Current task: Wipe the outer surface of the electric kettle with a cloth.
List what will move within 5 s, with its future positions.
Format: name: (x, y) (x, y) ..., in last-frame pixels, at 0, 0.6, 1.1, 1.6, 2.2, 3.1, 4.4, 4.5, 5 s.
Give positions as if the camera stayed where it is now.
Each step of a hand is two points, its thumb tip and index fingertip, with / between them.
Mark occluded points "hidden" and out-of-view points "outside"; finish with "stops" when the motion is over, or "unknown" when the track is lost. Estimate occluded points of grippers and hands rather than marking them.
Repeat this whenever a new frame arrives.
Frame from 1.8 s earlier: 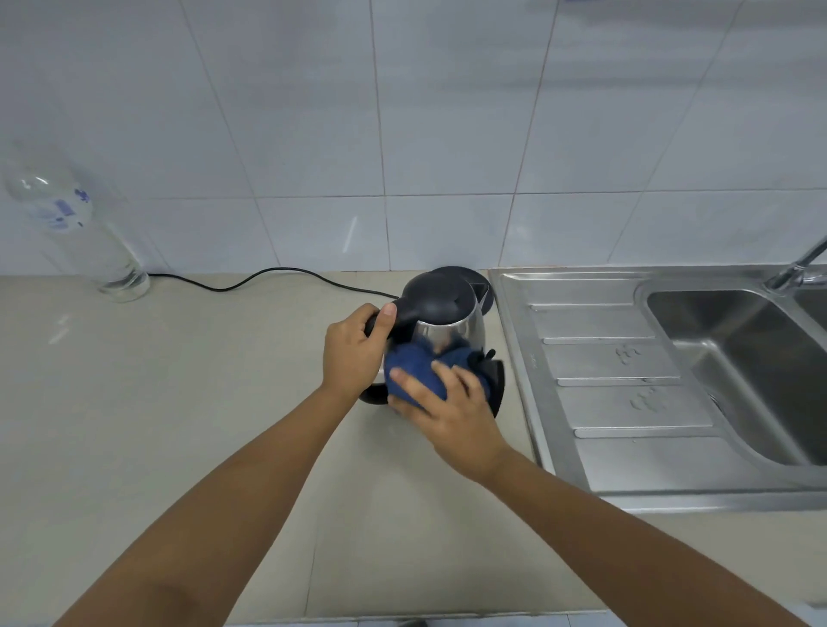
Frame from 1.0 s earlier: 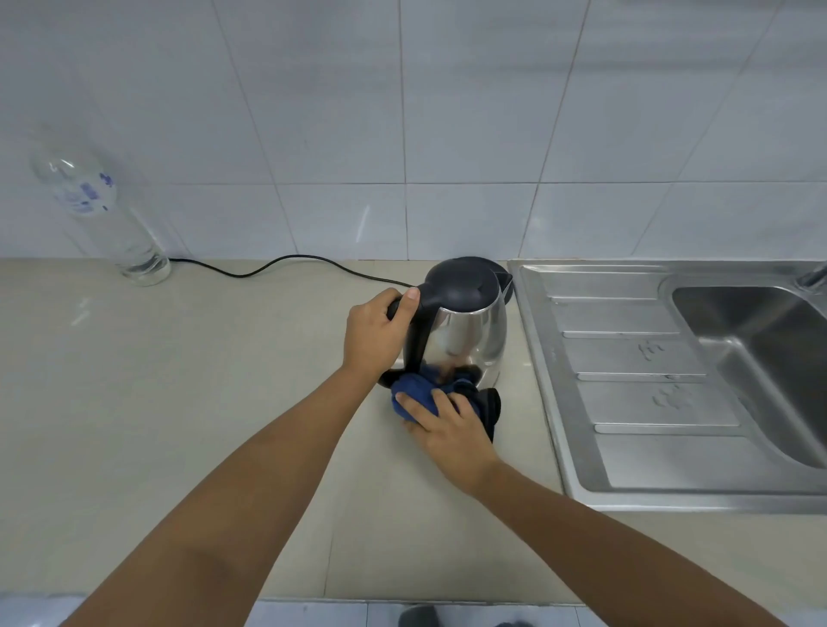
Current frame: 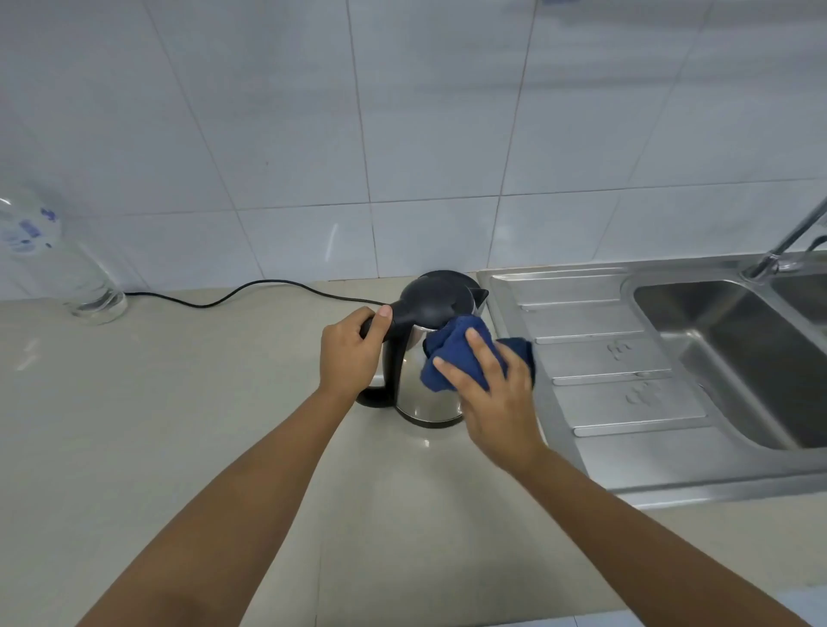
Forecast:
blue cloth: (470, 356) (488, 377) (476, 367) (472, 354) (463, 382) (464, 395) (456, 367) (467, 382) (493, 362)
left hand: (382, 306)/(378, 337) (387, 309)/(382, 334) (392, 306)/(381, 308) (379, 296)/(372, 312) (383, 295)/(372, 310) (384, 294)/(371, 311) (385, 290)/(375, 308) (388, 290)/(380, 308) (393, 287)/(384, 280)
right hand: (462, 382)/(448, 352) (491, 358)/(514, 332) (480, 350)/(503, 325) (481, 324)/(477, 311) (473, 360)/(492, 341) (470, 378)/(482, 376) (423, 372)/(464, 335) (460, 363)/(504, 339) (491, 336)/(494, 313)

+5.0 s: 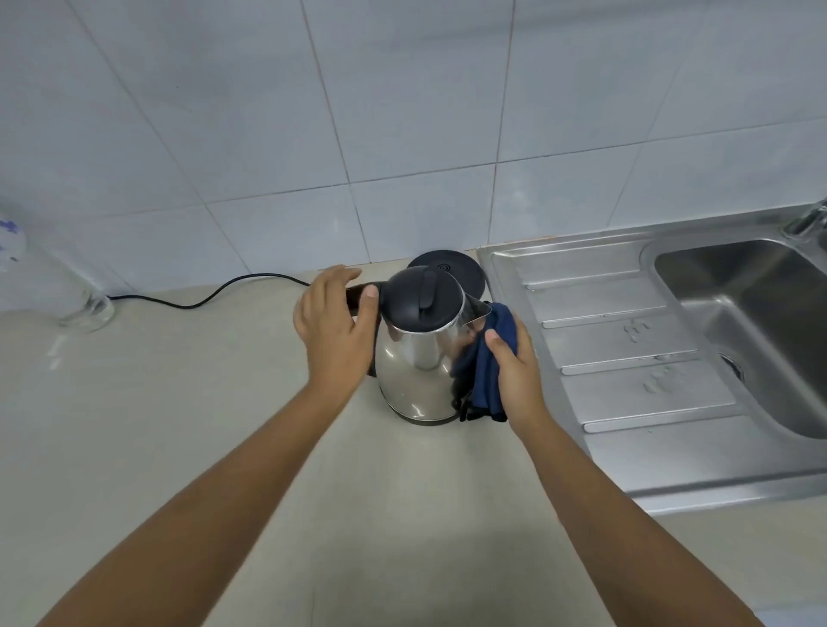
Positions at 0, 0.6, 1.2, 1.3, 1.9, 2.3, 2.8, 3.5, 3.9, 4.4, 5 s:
stainless steel electric kettle: (423, 349) (424, 345) (435, 354) (436, 364) (437, 358) (414, 356) (411, 362) (406, 365) (414, 364) (411, 363) (411, 357)
blue cloth: (488, 362) (464, 373) (497, 351) (499, 351) (492, 330) (479, 358) (473, 348) (475, 367) (428, 283) (468, 385) (474, 368)
left hand: (368, 289)/(360, 279) (386, 290)/(368, 284) (387, 296)/(376, 283) (390, 296)/(383, 281) (408, 310)/(365, 280) (377, 310)/(361, 274) (362, 319)/(365, 272) (356, 319)/(372, 299) (353, 318)/(375, 299) (349, 319)/(374, 299) (356, 317)/(373, 300)
right hand: (487, 332)/(487, 308) (433, 385)/(460, 342) (493, 322)/(490, 296) (491, 322)/(489, 295) (475, 302)/(486, 288) (469, 351)/(483, 311) (462, 310)/(448, 298) (460, 379)/(471, 334) (427, 272)/(413, 242) (443, 401)/(466, 355) (452, 388)/(461, 341)

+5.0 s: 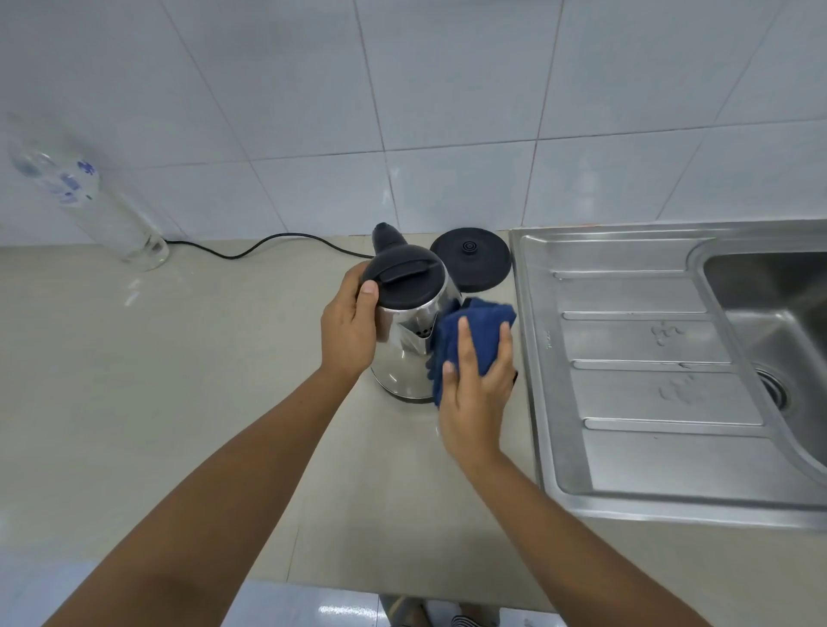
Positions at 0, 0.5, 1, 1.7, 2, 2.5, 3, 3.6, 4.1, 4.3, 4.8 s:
stainless steel electric kettle: (411, 324) (418, 320) (424, 317) (432, 321) (432, 329) (435, 337) (429, 327) (466, 216) (465, 205) stops
blue cloth: (470, 343) (459, 371) (452, 375) (536, 373) (538, 380) (540, 399) stops
left hand: (362, 279)/(382, 264) (367, 281)/(378, 264) (384, 280)/(379, 267) (394, 246)/(377, 223) (399, 259)/(372, 242) (352, 273)/(367, 289) (353, 256)/(373, 280) (388, 149)/(405, 186) (400, 148)/(408, 179) stops
right hand: (450, 360)/(464, 316) (452, 373)/(481, 342) (431, 396)/(440, 348) (523, 389)/(529, 343) (514, 390)/(533, 350) (482, 360)/(501, 336) (454, 337)/(494, 315) (503, 209)/(523, 200) (495, 190)/(514, 189) (497, 192)/(514, 193) (502, 210)/(524, 209)

